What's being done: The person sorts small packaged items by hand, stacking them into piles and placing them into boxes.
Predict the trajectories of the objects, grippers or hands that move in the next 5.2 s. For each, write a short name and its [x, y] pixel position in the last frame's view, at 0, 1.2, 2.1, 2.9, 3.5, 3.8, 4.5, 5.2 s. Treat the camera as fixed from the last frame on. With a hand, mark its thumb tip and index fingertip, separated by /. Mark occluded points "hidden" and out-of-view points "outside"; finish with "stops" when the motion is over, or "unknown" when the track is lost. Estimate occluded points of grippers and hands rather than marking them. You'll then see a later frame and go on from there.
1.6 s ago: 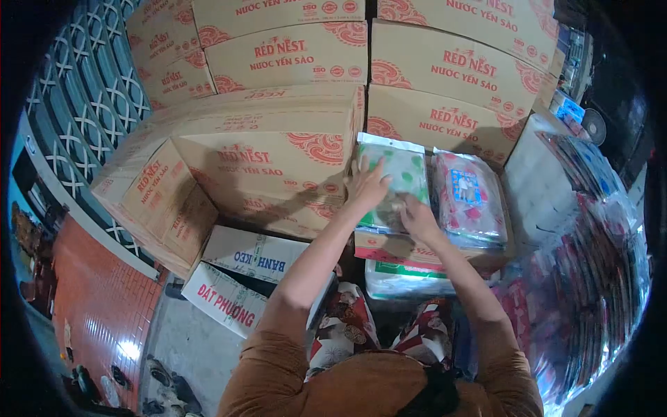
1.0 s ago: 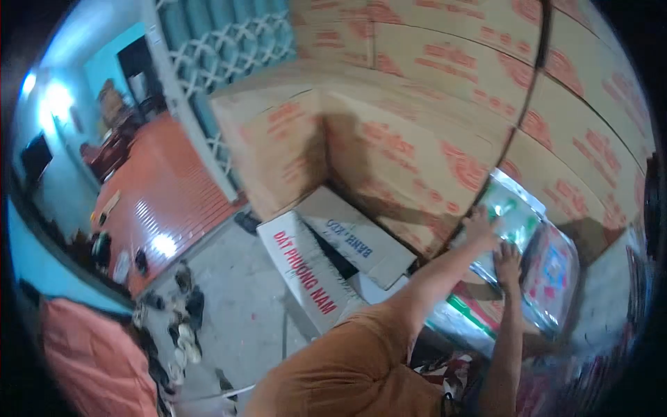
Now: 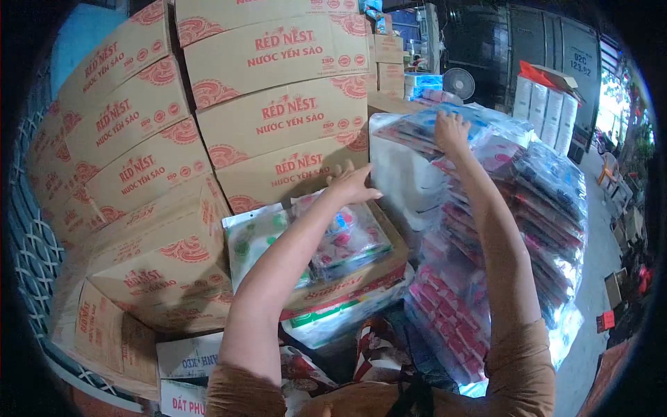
blue-dotted plastic packet: [436, 122] [256, 250] [257, 237] [258, 247] stops
pink-dotted packet with blue label: hidden [403, 134] [403, 134] [461, 126] [389, 182] [337, 203] [330, 215] [340, 229]
left hand: [379, 198]/[368, 165] [239, 265]/[232, 249] [264, 262]/[253, 246] [408, 211]/[405, 186] [353, 168]/[371, 169] [317, 217]/[305, 200] [335, 252]/[335, 223] [419, 221]/[414, 189]
right hand: [441, 127]/[441, 119] [288, 277]/[278, 273] [290, 263]/[286, 250] [461, 144]/[462, 146] [438, 205]/[434, 200] [382, 227]/[379, 219] [344, 253]/[342, 248] [512, 178]/[517, 161]

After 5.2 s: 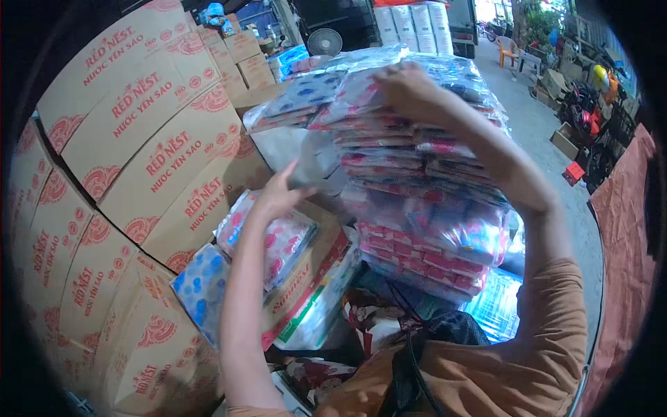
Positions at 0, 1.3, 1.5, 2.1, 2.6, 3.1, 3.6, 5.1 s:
navy-dotted packet with blue label: [459, 83] [300, 145] [213, 207] [206, 294] [211, 291] [204, 290] stops
navy-dotted plastic packet: [305, 95] [305, 95] [305, 95] [305, 95] [305, 95] [305, 95] [284, 101] [252, 230]
left hand: [314, 190]/[297, 163] [260, 224]/[246, 190] [206, 263]/[187, 251] [211, 322]/[198, 320] [202, 298]/[177, 286] [272, 200]/[254, 179] [241, 185]/[251, 191] [278, 256]/[257, 228]
right hand: [385, 99]/[381, 81] [368, 189]/[370, 153] [270, 213]/[260, 187] [227, 298]/[221, 287] [239, 272]/[234, 262] [301, 108]/[303, 99] [309, 85]/[301, 80] [270, 168]/[264, 165]

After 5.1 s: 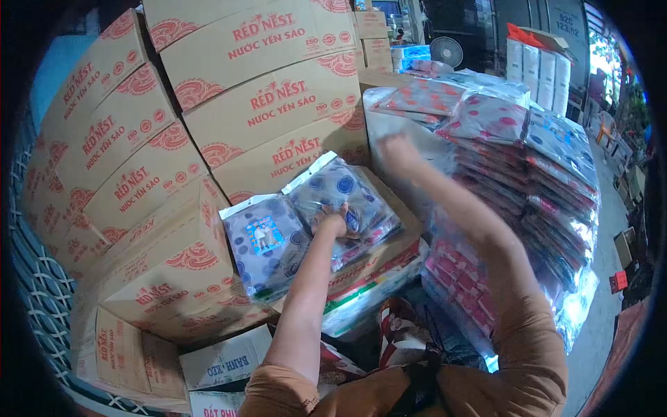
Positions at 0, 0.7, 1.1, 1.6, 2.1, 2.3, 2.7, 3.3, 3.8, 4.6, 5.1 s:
orange-dotted packet with white header: [422, 99] [417, 97] [387, 117] [334, 191] [330, 199] [326, 189] [326, 191] [331, 196] stops
left hand: [354, 238]/[344, 203] [357, 237]/[341, 203] [357, 236]/[341, 203] [314, 206]/[300, 192] [338, 210]/[322, 183] [345, 222]/[332, 192] stops
right hand: [386, 153]/[381, 147] [435, 110]/[437, 107] [433, 136]/[423, 125] [385, 212]/[376, 208] [353, 197]/[353, 187] [352, 211]/[354, 200] [350, 215]/[351, 202] [348, 221]/[350, 204] [348, 219]/[349, 204] [424, 148]/[424, 147] [535, 154]/[533, 133]

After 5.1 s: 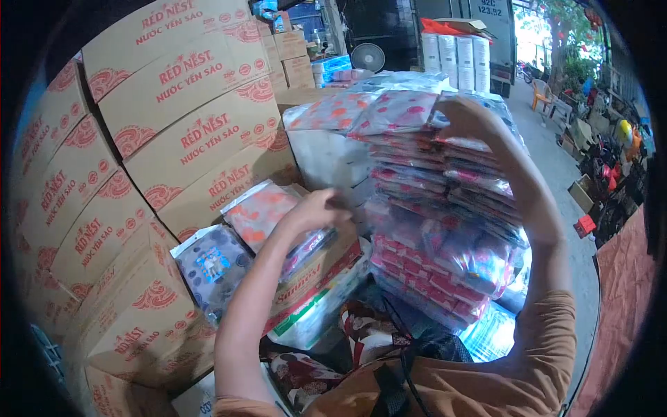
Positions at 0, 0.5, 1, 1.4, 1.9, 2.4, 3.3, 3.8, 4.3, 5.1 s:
navy-dotted packet with blue label: [482, 115] [453, 115] [294, 152] [199, 243] [202, 267] [209, 260] [214, 267] stops
orange-dotted plastic packet: hidden hidden [469, 127] [469, 127] [469, 127] [469, 127] [479, 123] [473, 72] [261, 122] [277, 216]
left hand: [350, 216]/[345, 197] [411, 127]/[413, 142] [277, 188]/[271, 166] [190, 262]/[175, 252] [210, 269]/[196, 259] [218, 273]/[207, 265] [313, 240]/[310, 214] [394, 139]/[386, 138] [240, 140]/[222, 122] [301, 284]/[301, 278]
right hand: [440, 132]/[436, 113] [477, 118]/[474, 113] [379, 180]/[373, 161] [250, 243]/[243, 229] [226, 275]/[219, 260] [232, 290]/[230, 272] [466, 149]/[467, 141] [486, 75]/[482, 60] [298, 158]/[280, 146] [327, 204]/[321, 199]

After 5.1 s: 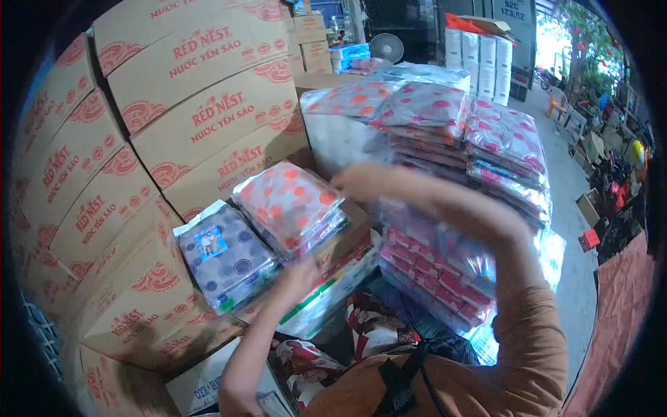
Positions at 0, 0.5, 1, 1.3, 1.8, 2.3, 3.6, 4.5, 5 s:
pink-dotted plastic packet: [423, 108] [419, 106] [387, 76] [347, 39] [295, 190] [282, 200] stops
orange-dotted plastic packet: [349, 99] [349, 99] [349, 99] [349, 99] [349, 99] [349, 99] [350, 98] [320, 128] [211, 186]
left hand: [311, 274]/[311, 268] [322, 381]/[315, 362] [323, 376]/[317, 361] [323, 372]/[321, 362] [317, 366]/[310, 354] [271, 206]/[252, 199] [230, 239]/[212, 233] [258, 157]/[290, 162] [185, 225]/[175, 211]
right hand: [345, 193]/[338, 187] [426, 133]/[416, 117] [418, 75]/[415, 74] [376, 42]/[370, 26] [323, 214]/[310, 202] [315, 190]/[310, 180] [350, 114]/[349, 110] [363, 121]/[360, 117] [253, 218]/[243, 215]

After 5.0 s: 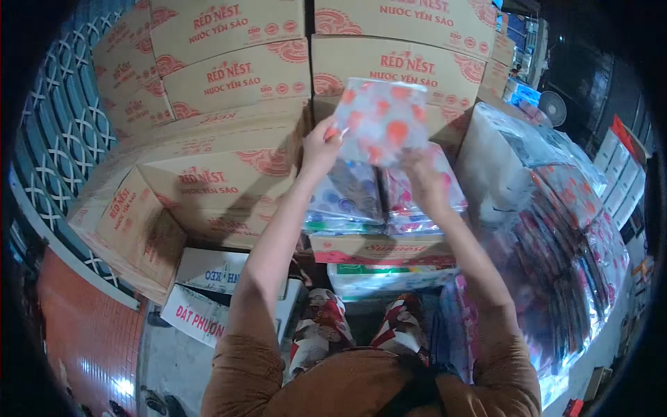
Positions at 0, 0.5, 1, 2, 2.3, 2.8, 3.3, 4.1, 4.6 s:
orange-dotted plastic packet: [381, 122] [338, 167] [351, 163] [345, 162] [345, 162] hidden hidden hidden hidden
orange-dotted plastic packet: [571, 193] [571, 193] [571, 193] [570, 179] [537, 149] [345, 145] [347, 164] [387, 176] [387, 176]
left hand: [339, 136]/[336, 119] [307, 184]/[300, 176] [353, 159]/[343, 133] [524, 194]/[543, 155] [508, 152]/[509, 124] [324, 171]/[330, 147] [335, 204]/[324, 172] [563, 251]/[581, 232] [574, 252]/[596, 236]
right hand: [407, 173]/[403, 165] [341, 208]/[343, 185] [387, 201]/[381, 177] [580, 193]/[579, 184] [570, 163]/[564, 144] [385, 172]/[376, 162] [368, 205]/[357, 191] [599, 258]/[603, 238] [602, 264]/[605, 266]

